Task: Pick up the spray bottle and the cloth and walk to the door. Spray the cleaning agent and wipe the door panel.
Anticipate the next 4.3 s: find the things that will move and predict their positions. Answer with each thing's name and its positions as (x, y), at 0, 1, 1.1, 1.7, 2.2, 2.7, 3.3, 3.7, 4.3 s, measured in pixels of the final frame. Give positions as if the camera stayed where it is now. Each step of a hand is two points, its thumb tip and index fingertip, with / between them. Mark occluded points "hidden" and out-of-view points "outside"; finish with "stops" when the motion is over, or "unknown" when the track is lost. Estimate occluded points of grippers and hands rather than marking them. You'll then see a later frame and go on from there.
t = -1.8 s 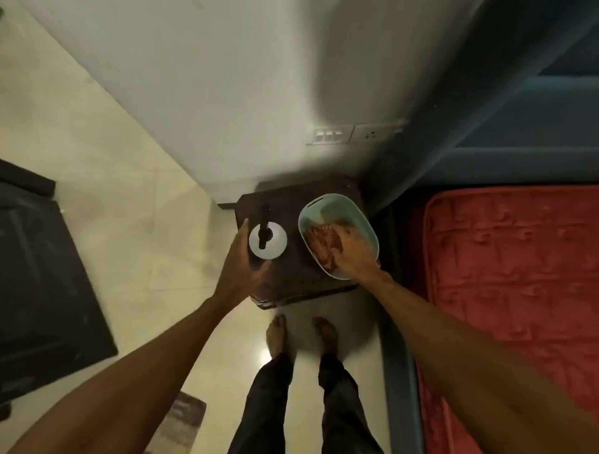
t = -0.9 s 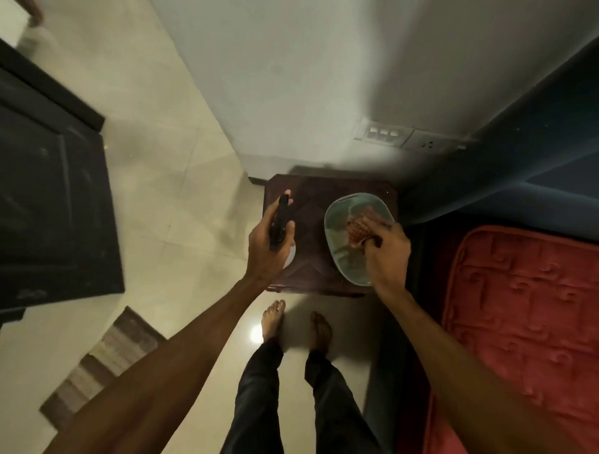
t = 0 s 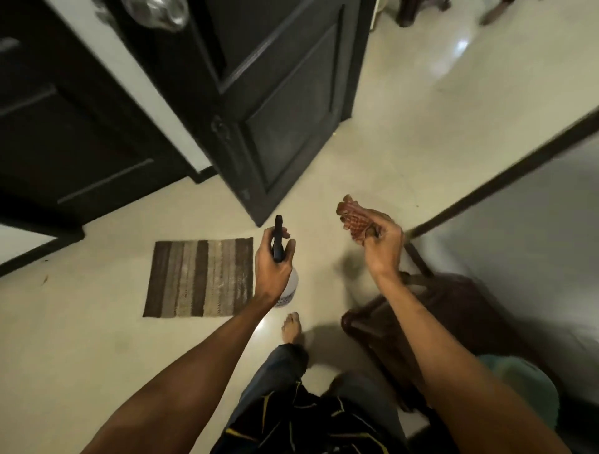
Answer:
white spray bottle with black trigger: (282, 270) (266, 169) (268, 155) (307, 94) (339, 58) (351, 38) (353, 34) (349, 50) (345, 57)
red checkered cloth: (356, 219) (294, 79) (291, 65) (311, 15) outside outside outside outside outside
left hand: (292, 241)/(288, 233) (263, 122)/(255, 124) (264, 110)/(259, 115) (297, 45)/(293, 53) (334, 10)/(330, 12) outside outside (343, 9)/(340, 15) (339, 15)/(338, 22)
right hand: (366, 239)/(358, 211) (302, 83)/(294, 73) (300, 69)/(293, 58) (316, 20)/(310, 7) outside outside outside outside (340, 1)/(333, 3)

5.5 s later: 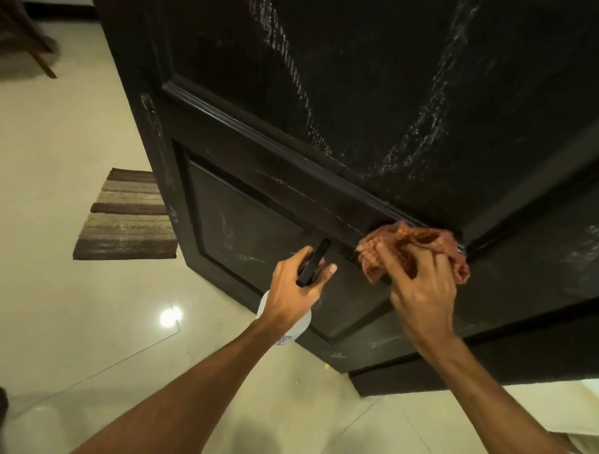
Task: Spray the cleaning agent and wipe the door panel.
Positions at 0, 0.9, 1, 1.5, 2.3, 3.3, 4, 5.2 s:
white spray bottle with black trigger: (292, 301) (211, 258) (207, 253) (186, 237) (123, 187) (121, 227) (97, 199) (146, 184)
red checkered cloth: (412, 251) (304, 210) (303, 198) (270, 164) (206, 153) (163, 107) (175, 116) (217, 159)
left hand: (333, 268)/(321, 272) (249, 223)/(241, 227) (245, 215)/(238, 218) (219, 199)/(212, 205) (158, 154)/(151, 158) (144, 194)/(143, 198) (130, 171)/(124, 172) (174, 170)/(167, 171)
right hand: (406, 267)/(390, 240) (300, 238)/(276, 208) (298, 220)/(274, 193) (262, 181)/(247, 160) (201, 177)/(188, 164) (164, 137)/(152, 122) (171, 133)/(169, 128) (219, 176)/(198, 148)

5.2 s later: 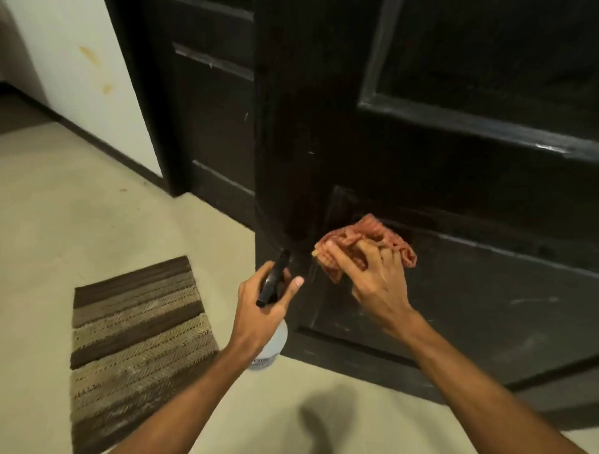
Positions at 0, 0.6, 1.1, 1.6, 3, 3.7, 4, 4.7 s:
white spray bottle with black trigger: (266, 323) (259, 357) (242, 351) (233, 369) (246, 372) (306, 366) (304, 361) (274, 346)
red checkered cloth: (363, 245) (310, 257) (292, 252) (299, 255) (316, 293) (389, 309) (362, 303) (347, 260)
left hand: (299, 284)/(288, 289) (282, 308)/(277, 313) (266, 303)/(257, 308) (259, 325)/(249, 333) (272, 337)/(261, 344) (341, 333)/(333, 336) (336, 326)/(331, 332) (302, 303)/(299, 311)
right hand: (364, 267)/(336, 239) (304, 275)/(284, 257) (287, 272)/(268, 257) (295, 273)/(278, 256) (308, 305)/(298, 294) (392, 315)/(376, 298) (363, 311)/(346, 299) (348, 283)/(329, 263)

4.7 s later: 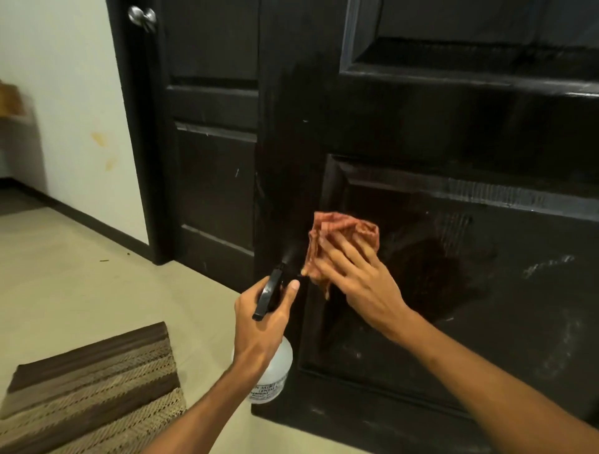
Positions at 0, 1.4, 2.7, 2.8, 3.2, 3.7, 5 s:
white spray bottle with black trigger: (265, 348) outside outside outside outside outside (489, 330)
red checkered cloth: (341, 243) (283, 272) (265, 401) (282, 400) (315, 405) (348, 379) outside
left hand: (296, 285)/(292, 298) (260, 381)/(251, 405) (243, 413)/(232, 427) (244, 404)/(234, 416) (266, 412)/(257, 426) (292, 416)/(282, 436) (572, 272)/(542, 284)
right hand: (346, 271)/(322, 252) (287, 292)/(272, 282) (280, 428)/(264, 417) (298, 424)/(286, 417) (335, 431)/(325, 425) (359, 404)/(341, 388) (597, 272)/outside

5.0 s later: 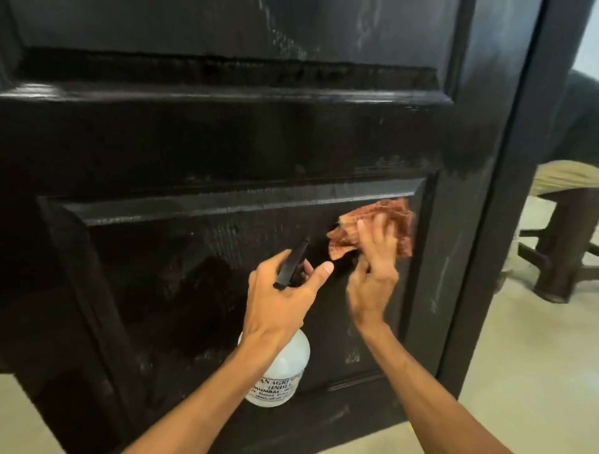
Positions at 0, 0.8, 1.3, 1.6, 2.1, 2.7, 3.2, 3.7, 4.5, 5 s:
white spray bottle with black trigger: (277, 342) (246, 323) (89, 370) (33, 403) (51, 390) (174, 324) (338, 260) (367, 241) (355, 243) (321, 237)
red checkered cloth: (373, 229) (341, 196) (205, 220) (110, 227) (180, 208) (358, 191) (516, 138) (492, 118) (514, 110) (463, 108)
left hand: (328, 260)/(313, 278) (285, 240)/(278, 261) (138, 266)/(124, 287) (78, 290)/(65, 308) (103, 282)/(89, 303) (218, 238)/(209, 253) (380, 184)/(369, 197) (415, 163)/(402, 178) (404, 165)/(391, 179) (366, 153)/(355, 173)
right hand: (365, 246)/(361, 222) (342, 220)/(323, 194) (212, 255)/(179, 229) (117, 263)/(81, 248) (193, 238)/(158, 212) (354, 212)/(355, 181) (506, 140)/(525, 121) (483, 126)/(492, 95) (501, 116)/(510, 95) (457, 121)/(469, 87)

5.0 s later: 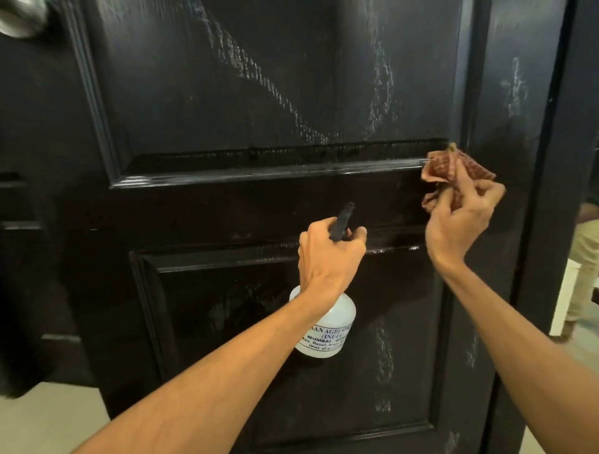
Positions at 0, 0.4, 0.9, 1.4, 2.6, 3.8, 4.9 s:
white spray bottle with black trigger: (324, 300) (278, 307) (237, 310) (214, 320) (300, 308) (299, 302) (198, 327)
red checkered cloth: (455, 176) (384, 181) (379, 174) (298, 201) (462, 182) (405, 192) (339, 174)
left hand: (361, 224)/(352, 242) (314, 224)/(303, 242) (268, 231)/(258, 244) (249, 241)/(238, 255) (338, 235)/(329, 247) (337, 227)/(327, 238) (223, 244)/(214, 251)
right hand: (450, 187)/(458, 158) (374, 199)/(373, 166) (371, 192)/(378, 159) (308, 235)/(279, 206) (456, 211)/(450, 172) (402, 226)/(388, 184) (338, 209)/(323, 164)

